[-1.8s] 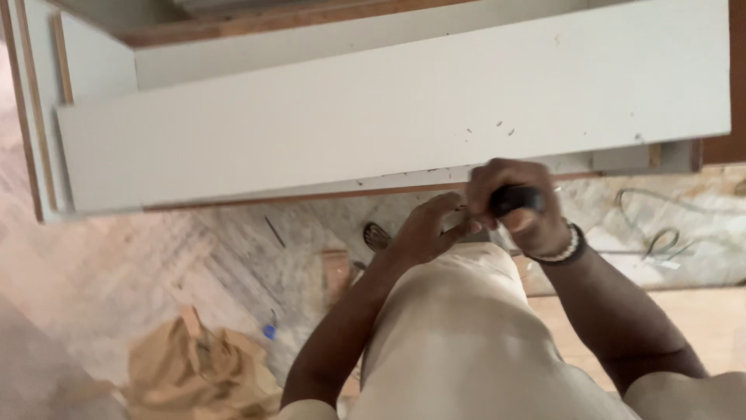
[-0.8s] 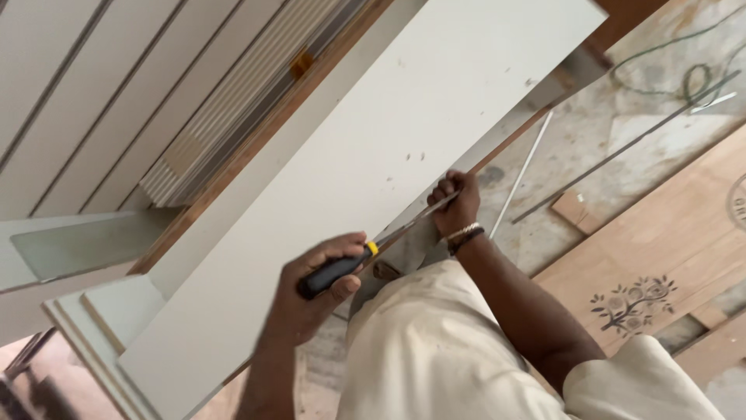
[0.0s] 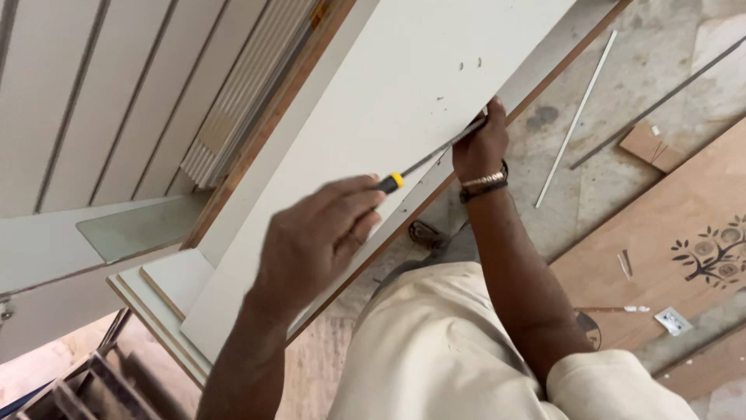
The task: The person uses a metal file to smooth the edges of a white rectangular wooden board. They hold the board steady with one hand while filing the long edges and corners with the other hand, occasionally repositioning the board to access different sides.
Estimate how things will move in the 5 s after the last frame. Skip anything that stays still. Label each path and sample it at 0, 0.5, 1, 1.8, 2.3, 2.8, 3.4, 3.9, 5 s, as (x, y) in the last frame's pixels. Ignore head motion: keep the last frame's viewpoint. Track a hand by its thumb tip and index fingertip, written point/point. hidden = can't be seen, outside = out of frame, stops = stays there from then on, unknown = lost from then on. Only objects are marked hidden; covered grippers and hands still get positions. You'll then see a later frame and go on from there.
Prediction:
metal file with black and yellow handle: (406, 175) (392, 197) (380, 205) (382, 190) (391, 187) (426, 229) (438, 222) (439, 217) (421, 234)
long white rectangular board: (390, 105) (390, 105) (390, 105) (390, 105) (390, 105) (416, 61) (430, 44) (427, 46) (382, 133)
left hand: (375, 218)/(372, 200) (366, 242)/(363, 234) (356, 239)/(356, 231) (359, 221)/(346, 202) (361, 217)/(351, 198) (405, 234)/(402, 210) (414, 223)/(417, 204) (415, 220)/(418, 201) (393, 250)/(389, 229)
right hand: (493, 106)/(478, 100) (476, 115)/(462, 108) (469, 131)/(451, 125) (463, 118)/(446, 108) (470, 115)/(453, 112) (449, 140)/(455, 155) (463, 125)/(461, 143) (467, 101)/(473, 126) (497, 155)/(503, 141)

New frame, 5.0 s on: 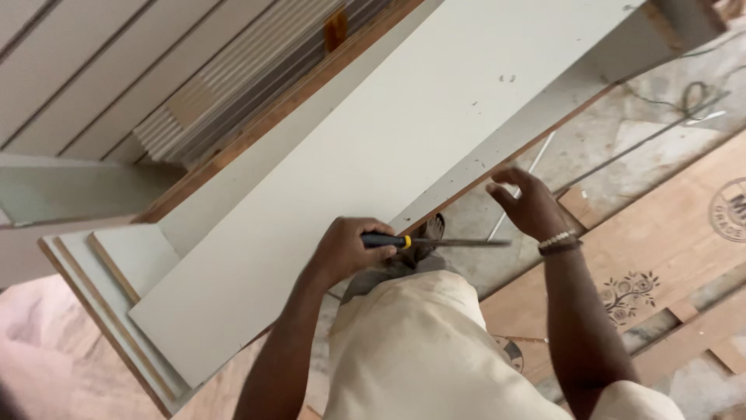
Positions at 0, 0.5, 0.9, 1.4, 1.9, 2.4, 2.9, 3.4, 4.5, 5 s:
metal file with black and yellow handle: (422, 243) (415, 187) (412, 176) (428, 193) (437, 171) (418, 171) (416, 181) (412, 189) (409, 227) (411, 232)
long white rectangular board: (396, 146) (436, 100) (436, 100) (436, 100) (436, 100) (436, 100) (436, 100) (436, 100) (414, 112) (403, 118)
left hand: (394, 254)/(391, 234) (412, 201)/(401, 178) (417, 181)/(407, 161) (430, 197)/(425, 175) (435, 187)/(430, 165) (418, 185)/(411, 166) (418, 189)/(411, 171) (411, 201)/(404, 183) (391, 240)/(384, 226) (389, 248)/(382, 232)
right hand: (494, 185)/(498, 175) (493, 139)/(477, 132) (489, 136)/(482, 133) (482, 143)/(472, 139) (496, 124)/(485, 118) (481, 133)/(472, 128) (473, 146)/(466, 143) (473, 146)/(458, 140) (438, 154)/(442, 175) (450, 139)/(455, 150)

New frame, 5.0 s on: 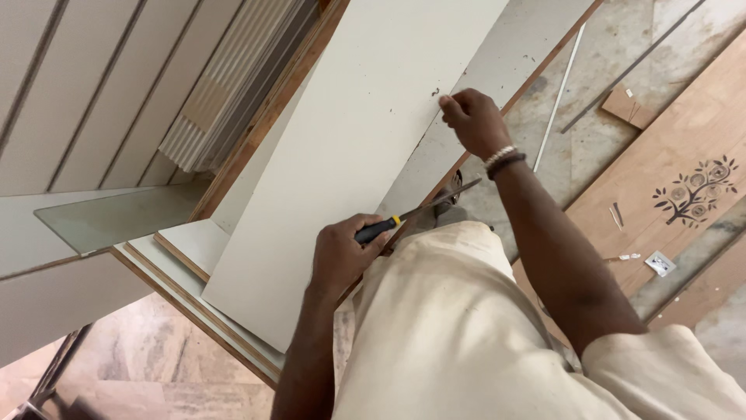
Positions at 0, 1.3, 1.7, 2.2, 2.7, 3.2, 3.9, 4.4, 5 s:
metal file with black and yellow handle: (408, 215) (417, 175) (422, 162) (430, 153) (419, 143) (398, 209) (401, 225) stops
long white rectangular board: (379, 93) (393, 86) (393, 86) (393, 86) (393, 86) (371, 88) (359, 99) stops
left hand: (386, 235)/(379, 219) (410, 206)/(400, 187) (412, 195)/(399, 179) (414, 192)/(400, 173) (403, 187)/(389, 172) (374, 231)/(367, 215) stops
right hand: (441, 99)/(450, 109) (460, 114)/(445, 119) (476, 100)/(465, 109) (486, 74)/(474, 84) (474, 66)/(459, 74) (451, 116)/(453, 140) (448, 114)/(449, 115) (443, 123)/(449, 124) (444, 88)/(443, 115)

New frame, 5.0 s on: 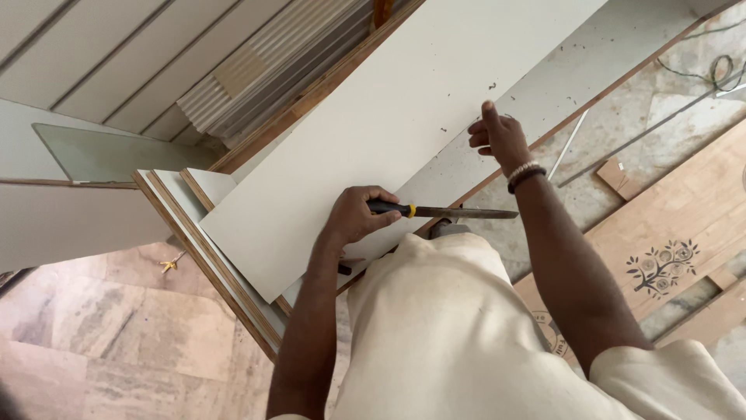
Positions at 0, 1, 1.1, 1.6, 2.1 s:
metal file with black and yellow handle: (429, 212) (423, 189) (416, 180) (430, 165) (425, 174)
left hand: (399, 217)/(395, 203) (404, 201)/(389, 194) (375, 189)/(373, 197) (368, 174)/(391, 191) (347, 213)/(381, 210)
right hand: (482, 109)/(474, 133) (468, 169)/(468, 161) (465, 162)/(468, 158) (471, 143)/(471, 143) (469, 146)/(470, 147)

